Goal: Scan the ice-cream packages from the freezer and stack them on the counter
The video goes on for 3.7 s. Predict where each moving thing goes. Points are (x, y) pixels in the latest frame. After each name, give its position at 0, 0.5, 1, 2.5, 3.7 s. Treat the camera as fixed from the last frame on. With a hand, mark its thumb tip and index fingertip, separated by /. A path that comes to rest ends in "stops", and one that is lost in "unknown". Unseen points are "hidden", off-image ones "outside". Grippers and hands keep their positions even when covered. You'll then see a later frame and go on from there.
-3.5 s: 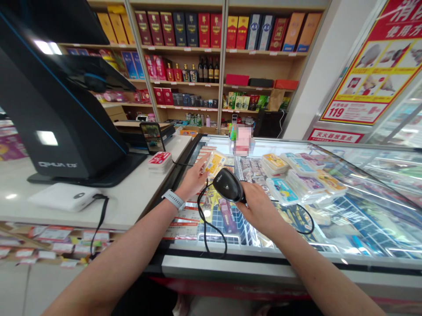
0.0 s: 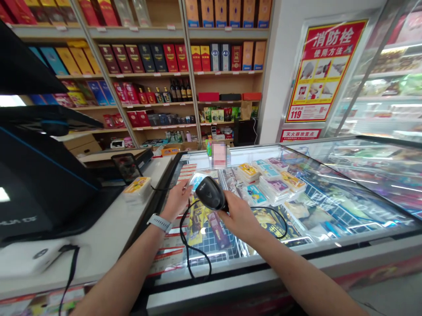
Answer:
black handheld barcode scanner: (212, 194) (210, 198) (209, 200) (208, 202) (207, 203)
blue-label ice-cream package: (196, 181) (189, 180) (192, 182) (194, 182) (138, 180)
left hand: (194, 187)/(196, 184) (189, 189)/(185, 172) (191, 190)/(188, 173) (193, 191)/(191, 175) (137, 190)/(139, 182)
right hand: (221, 210)/(217, 199) (220, 212)/(216, 205) stops

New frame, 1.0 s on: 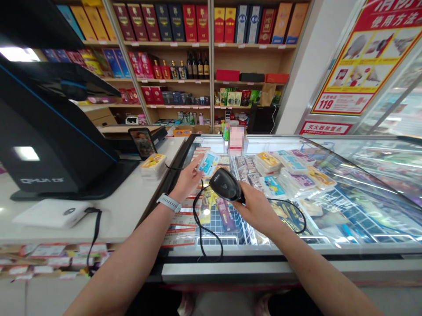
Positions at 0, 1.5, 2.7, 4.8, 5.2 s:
blue-label ice-cream package: (208, 164) (211, 164) (154, 155) (151, 158) (151, 158)
blue-label ice-cream package: (274, 185) (274, 185) (274, 185) hidden (207, 167)
left hand: (206, 173)/(204, 155) (208, 174)/(207, 157) (153, 165)/(155, 158) unknown

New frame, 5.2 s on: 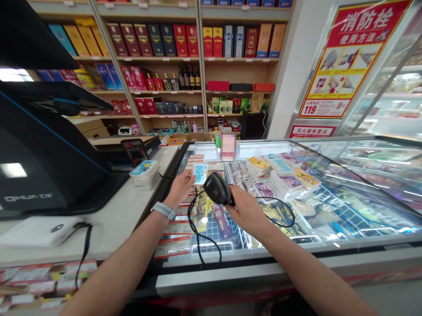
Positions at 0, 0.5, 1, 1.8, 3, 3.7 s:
blue-label ice-cream package: (200, 174) (198, 173) (202, 174) (201, 173) (197, 169) (147, 165)
left hand: (199, 178)/(200, 173) (198, 183)/(190, 163) (202, 184)/(198, 164) (200, 184)/(197, 163) (196, 180)/(194, 161) (139, 172)/(145, 161)

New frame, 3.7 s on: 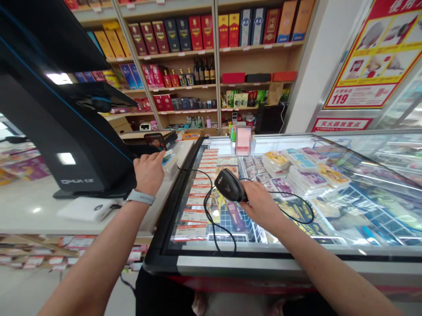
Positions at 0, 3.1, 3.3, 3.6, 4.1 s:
purple-label ice-cream package: (281, 185) hidden (226, 162) (217, 157) (215, 160)

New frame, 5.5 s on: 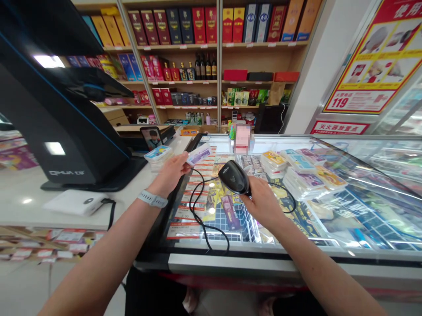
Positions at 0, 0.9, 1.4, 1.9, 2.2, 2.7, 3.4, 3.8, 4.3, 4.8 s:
black handheld barcode scanner: (235, 178) (233, 180) (233, 177) (238, 172) (240, 171) (239, 173) (239, 174) (237, 177) (233, 180) (232, 181)
purple-label ice-cream package: (199, 155) (156, 183) stops
yellow-label ice-cream package: (274, 158) (274, 158) (274, 158) (274, 158) hidden hidden (216, 170) (212, 168) (208, 163) (207, 162)
left hand: (187, 154)/(192, 159) (160, 190)/(153, 187) (197, 182)/(197, 169) (261, 159)/(267, 153) unknown
right hand: (244, 193)/(241, 187) (242, 193)/(240, 189) (243, 191)/(240, 185) (247, 188)/(245, 179) (248, 187)/(245, 177) (247, 187)/(246, 181) (245, 188)/(244, 182) (243, 191)/(243, 186) (241, 194)/(240, 190) (240, 195)/(240, 190)

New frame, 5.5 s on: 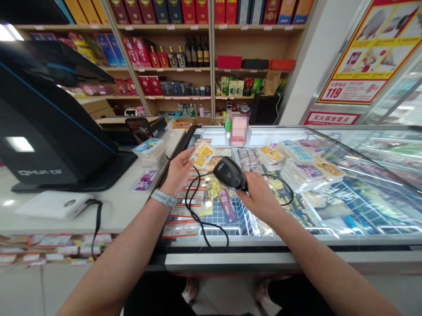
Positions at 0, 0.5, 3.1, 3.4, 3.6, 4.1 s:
black handheld barcode scanner: (230, 175) (231, 174) (235, 167) (234, 169) stops
yellow-label ice-cream package: (202, 155) (175, 152) (146, 177) stops
yellow-label ice-cream package: (271, 154) (271, 154) hidden hidden (217, 158) (205, 153)
left hand: (198, 161)/(196, 149) (162, 165)/(170, 150) unknown

